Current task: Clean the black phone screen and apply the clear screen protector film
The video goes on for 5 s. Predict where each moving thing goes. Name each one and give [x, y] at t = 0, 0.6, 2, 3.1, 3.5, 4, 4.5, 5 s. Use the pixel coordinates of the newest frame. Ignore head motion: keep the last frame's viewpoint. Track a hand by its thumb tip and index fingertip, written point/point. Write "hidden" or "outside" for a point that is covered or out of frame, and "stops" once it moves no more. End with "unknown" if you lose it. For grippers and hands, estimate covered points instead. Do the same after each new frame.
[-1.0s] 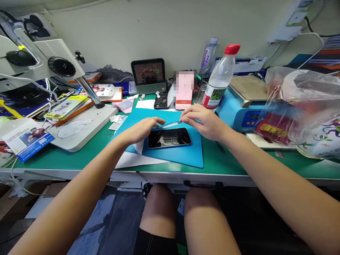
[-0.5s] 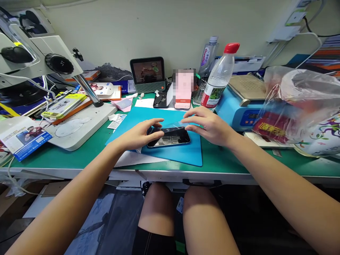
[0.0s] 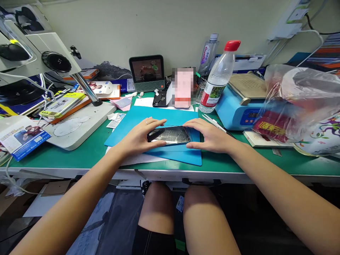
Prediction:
left hand: [166, 142]/[168, 121] [159, 146]/[160, 124] [158, 146]/[158, 126] [157, 146]/[159, 126] [157, 145]/[158, 126] [157, 145]/[158, 126] [157, 144]/[158, 127] [157, 146]/[155, 127]

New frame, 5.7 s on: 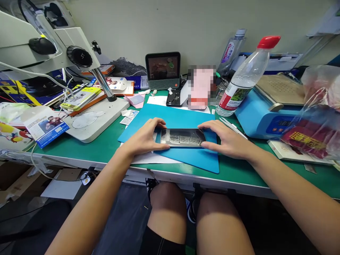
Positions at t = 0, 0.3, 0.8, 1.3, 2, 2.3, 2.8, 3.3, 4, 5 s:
white cleaning wipe: hidden hidden hidden hidden [159, 134] [163, 122] [163, 137] [170, 134] [172, 138] [170, 131]
left hand: [170, 146]/[167, 125] [169, 146]/[166, 126] [169, 145]/[166, 128] [171, 145]/[168, 131] [159, 127]/[158, 129] [156, 114]/[158, 113] [169, 125]/[171, 123] [173, 150]/[172, 133] [195, 174]/[185, 139] [194, 151]/[181, 128]
right hand: [200, 143]/[196, 129] [181, 130]/[178, 139] [171, 131]/[171, 140] [205, 128]/[201, 137] [189, 124]/[185, 130] [189, 122]/[184, 124] [193, 117]/[189, 122] [193, 117]/[189, 122] [193, 117]/[189, 122] [189, 136]/[187, 131]

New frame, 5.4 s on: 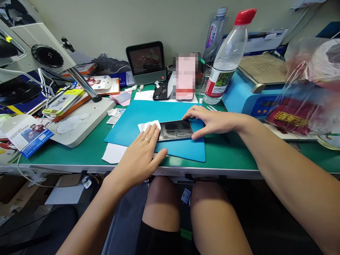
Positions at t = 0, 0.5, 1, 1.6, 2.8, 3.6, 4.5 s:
white cleaning wipe: [149, 127] [170, 123] [162, 126] [176, 125] stops
left hand: [167, 150]/[159, 128] [188, 143]/[183, 122] [171, 148]/[171, 127] [186, 146]/[186, 125] [183, 143]/[190, 132] [180, 145]/[190, 135] [183, 145]/[192, 135]
right hand: [189, 141]/[180, 122] [188, 140]/[183, 122] [188, 141]/[182, 123] [196, 114]/[184, 123] [199, 107]/[184, 122] stops

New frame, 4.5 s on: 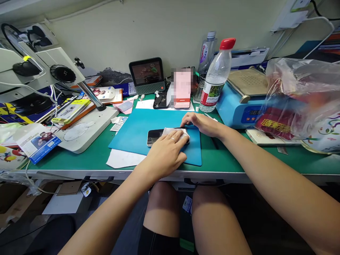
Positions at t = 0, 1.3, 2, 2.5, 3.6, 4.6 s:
white cleaning wipe: [174, 132] [174, 136] [152, 142] [157, 146] [157, 145] [171, 146]
left hand: [181, 150]/[189, 140] [193, 164]/[188, 137] [161, 158]/[158, 141] [160, 140]/[158, 143] [160, 141]/[156, 142] [172, 141]/[169, 142]

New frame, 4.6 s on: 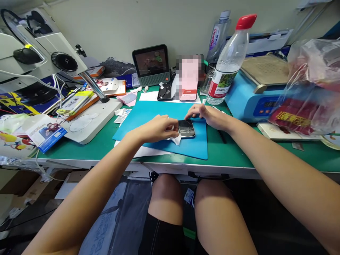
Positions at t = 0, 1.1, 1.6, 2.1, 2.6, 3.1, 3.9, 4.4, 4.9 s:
white cleaning wipe: [176, 139] [165, 136] [185, 133] [155, 127] [188, 126] [156, 124] [141, 125] [146, 128] [146, 128]
left hand: [178, 134]/[174, 135] [168, 131]/[162, 133] [183, 128]/[180, 130] [159, 124]/[151, 126] [183, 121]/[184, 124] [151, 130]/[160, 127] [141, 114]/[144, 117] [146, 122]/[150, 121] [152, 121]/[151, 125]
right hand: [203, 102]/[185, 121] [202, 103]/[185, 122] [202, 103]/[184, 121] [203, 103]/[185, 122] [201, 104]/[185, 121] [198, 103]/[184, 121] [158, 118]/[156, 120] [156, 119]/[153, 124] [153, 120]/[153, 125]

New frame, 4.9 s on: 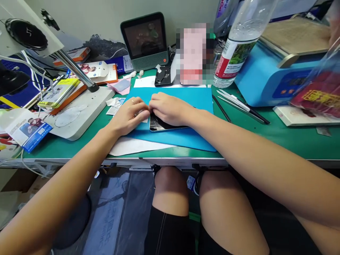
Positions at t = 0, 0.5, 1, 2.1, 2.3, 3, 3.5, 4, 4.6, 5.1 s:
clear screen protector: [162, 125] [162, 125] [162, 125] [164, 120] [165, 119] [172, 114] [171, 106] [168, 103] [168, 99] [172, 99]
left hand: [150, 111]/[149, 116] [159, 136]/[153, 114] [159, 138]/[152, 114] [160, 132]/[153, 113] [159, 130]/[154, 113] [157, 119]/[155, 115] [150, 101]/[153, 114] [145, 97]/[153, 110] [141, 109]/[145, 100] [142, 111]/[149, 94]
right hand: [152, 109]/[151, 115] [141, 110]/[154, 116] [143, 109]/[154, 116] [150, 102]/[151, 110] [155, 93]/[148, 98] [209, 81]/[190, 102] [186, 99]/[190, 103] [189, 91]/[191, 100] [191, 89]/[186, 92] [187, 94]/[181, 85]

